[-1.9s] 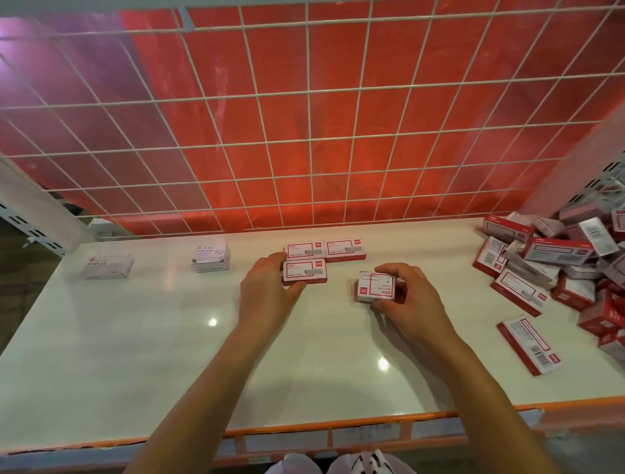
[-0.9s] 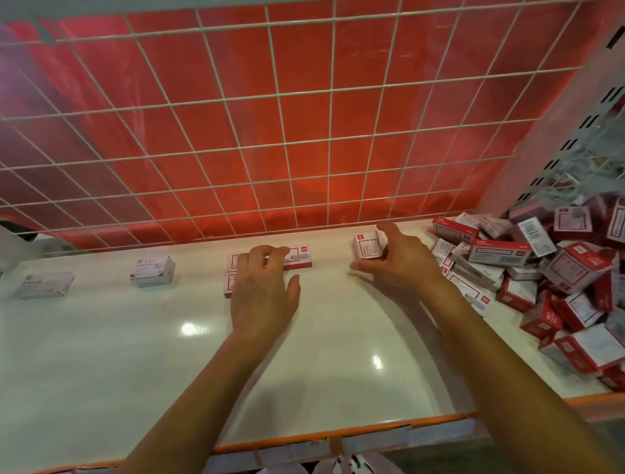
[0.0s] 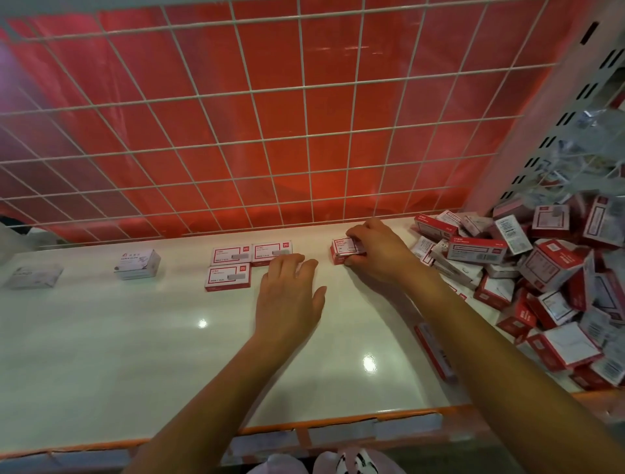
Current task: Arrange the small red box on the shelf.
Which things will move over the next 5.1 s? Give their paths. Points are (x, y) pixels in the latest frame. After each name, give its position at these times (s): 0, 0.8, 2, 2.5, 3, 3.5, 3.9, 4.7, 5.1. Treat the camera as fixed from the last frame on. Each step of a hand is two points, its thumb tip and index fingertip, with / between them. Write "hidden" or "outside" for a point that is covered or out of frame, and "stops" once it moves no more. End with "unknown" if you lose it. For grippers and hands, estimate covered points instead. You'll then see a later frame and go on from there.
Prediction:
flat red and white staple box: (434, 352) (434, 352) (442, 360) (378, 321) (312, 313) (246, 318) (216, 321) (207, 315) (209, 314)
flat red and white staple box: (456, 292) (456, 292) (437, 289) (428, 298) (373, 302) (314, 303) (286, 292) (266, 275) (266, 274)
left hand: (326, 282)/(313, 255) (335, 291)/(321, 260) (436, 365)/(429, 328) (372, 330)/(366, 291) (311, 325)/(300, 287) (247, 335)/(236, 298) (221, 339)/(210, 302) (211, 328)/(200, 294) (212, 328)/(202, 293)
right hand: (341, 257)/(344, 229) (355, 253)/(358, 228) (441, 306)/(454, 280) (436, 317)/(440, 283) (381, 316)/(382, 283) (317, 315)/(323, 282) (289, 300)/(290, 274) (271, 280)/(273, 252) (271, 279)/(276, 258)

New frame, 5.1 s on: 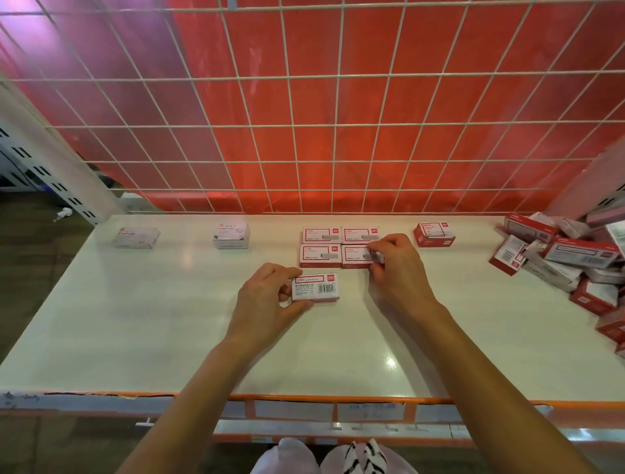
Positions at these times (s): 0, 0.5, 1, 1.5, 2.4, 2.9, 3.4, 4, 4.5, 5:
flat red and white staple box: (315, 287) (317, 286) (324, 280) (325, 272) (320, 276) (320, 275) (322, 273) (323, 273) (331, 275) (331, 275)
left hand: (311, 302)/(300, 268) (313, 300)/(303, 266) (305, 268)/(316, 276) (321, 285)/(312, 262) (310, 284)/(310, 261) (325, 288)/(305, 236) (335, 281)/(319, 238) (335, 280)/(321, 236) (348, 259)/(323, 224) (455, 281)/(451, 242)
right hand: (365, 261)/(366, 242) (365, 261)/(367, 246) (339, 278)/(331, 260) (341, 266)/(341, 253) (361, 273)/(359, 259) (360, 271)/(363, 239) (364, 260)/(366, 237) (362, 259)/(364, 238) (371, 269)/(379, 239) (453, 288)/(458, 260)

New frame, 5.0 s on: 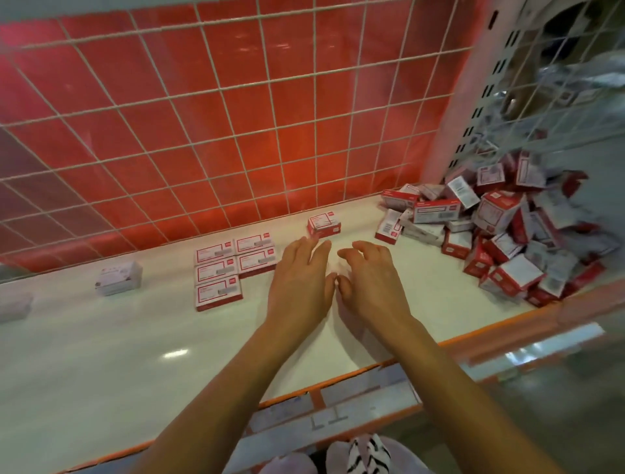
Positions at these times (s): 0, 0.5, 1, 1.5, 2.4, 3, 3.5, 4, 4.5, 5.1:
flat red and white staple box: (436, 211) (436, 211) (437, 210) (441, 219) (332, 252) (336, 273) (330, 282) (330, 275) (334, 269) (335, 270)
small red and white box: (462, 191) (462, 191) (460, 192) (455, 192) (382, 246) (359, 251) (352, 277) (354, 258) (353, 211) (342, 217)
left hand: (337, 264)/(327, 229) (393, 244)/(378, 214) (427, 213)/(421, 196) (432, 224)/(425, 218) (341, 261)/(325, 234) (353, 275)/(331, 254) (351, 292)/(338, 259) (342, 283)/(338, 257) (338, 280)/(332, 251) (339, 279)/(333, 250)
right hand: (338, 270)/(339, 243) (437, 227)/(430, 207) (480, 199)/(476, 184) (470, 217)/(461, 191) (392, 255)/(393, 230) (355, 270)/(370, 239) (367, 285)/(345, 238) (357, 266)/(350, 236) (363, 213)/(359, 193) (333, 232)/(321, 204)

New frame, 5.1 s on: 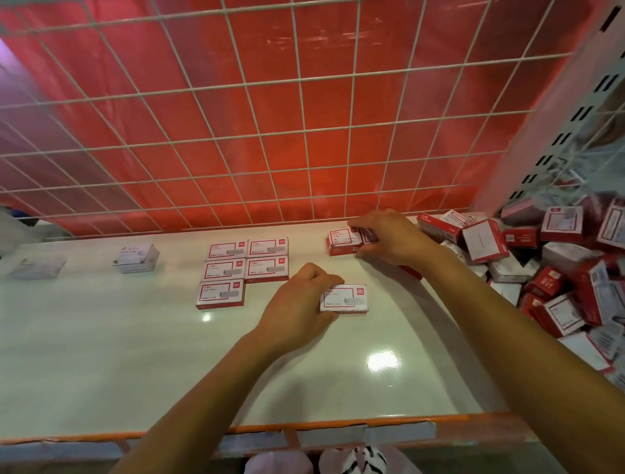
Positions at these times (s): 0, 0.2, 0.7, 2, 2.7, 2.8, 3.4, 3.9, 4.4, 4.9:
flat red and white staple box: (344, 298) (341, 300) (334, 299) (283, 300) (275, 289) (275, 288) (273, 288) (262, 287) stops
left hand: (346, 308)/(348, 273) (343, 310)/(345, 274) (337, 311)/(340, 276) (281, 317)/(274, 275) (222, 350)/(218, 316) (218, 350)/(214, 317) (219, 326)/(219, 287) (295, 318)/(306, 278) (415, 332)/(431, 295) (557, 373)/(543, 323)
right hand: (354, 252)/(347, 217) (349, 254)/(348, 227) (339, 257)/(341, 233) (284, 312)/(282, 275) (268, 300)/(273, 271) (270, 299)/(276, 269) (265, 297)/(275, 274) (306, 319)/(319, 293) (423, 344)/(427, 318) (567, 354)/(554, 320)

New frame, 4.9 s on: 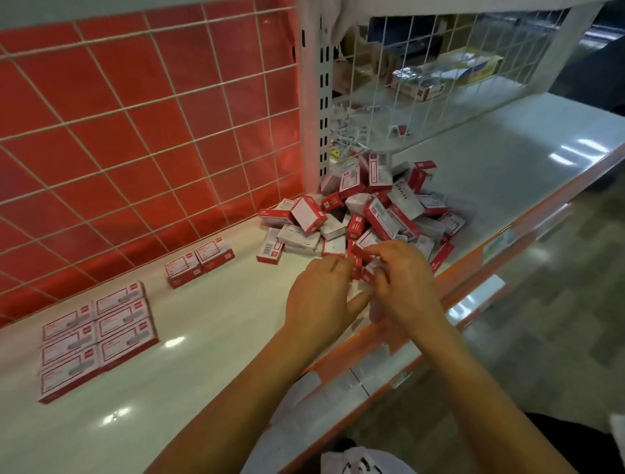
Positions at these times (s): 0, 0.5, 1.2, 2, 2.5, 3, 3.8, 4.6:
small red and white box: (371, 273) (383, 269) (353, 268) (314, 272) (301, 279) (261, 300) (154, 355) (40, 424)
flat red and white staple box: (383, 218) (379, 219) (377, 226) (345, 248) (331, 263) (296, 280) (193, 356) (136, 395)
left hand: (373, 285)/(357, 255) (401, 284)/(374, 249) (332, 259)/(346, 262) (304, 272)/(310, 259) (290, 279)/(297, 264) (268, 286)/(263, 283) (180, 375)/(161, 339) (70, 431)/(45, 403)
right hand: (379, 270)/(365, 250) (380, 236)/(387, 218) (387, 224)/(382, 212) (358, 252)/(350, 235) (332, 285)/(327, 246) (293, 295)/(294, 284) (195, 383)/(193, 334) (143, 402)/(140, 357)

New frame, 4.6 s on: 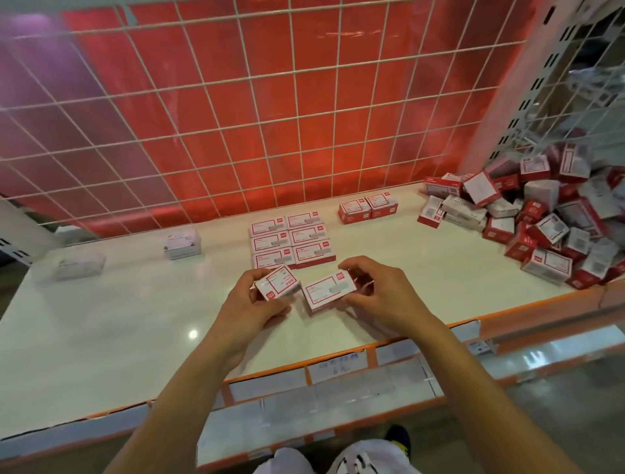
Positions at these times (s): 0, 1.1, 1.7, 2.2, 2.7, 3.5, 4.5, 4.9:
small red and white box: (277, 283) (268, 272) (272, 273) (311, 258) (350, 239) (371, 232) (363, 222) (364, 221)
flat red and white staple box: (329, 290) (319, 274) (319, 271) hidden hidden (308, 274) stops
left hand: (290, 297)/(278, 271) (283, 278)/(270, 257) (284, 279)/(269, 257) (318, 273)/(305, 240) (349, 252)/(332, 225) (381, 237)/(373, 223) (380, 241)/(368, 223) (380, 239)/(367, 223)
right hand: (337, 296)/(337, 263) (329, 274)/(327, 258) (326, 276)/(330, 259) (323, 272)/(326, 240) (365, 256)/(359, 226) (370, 236)/(365, 216) (371, 230)/(365, 216) (371, 230)/(365, 216)

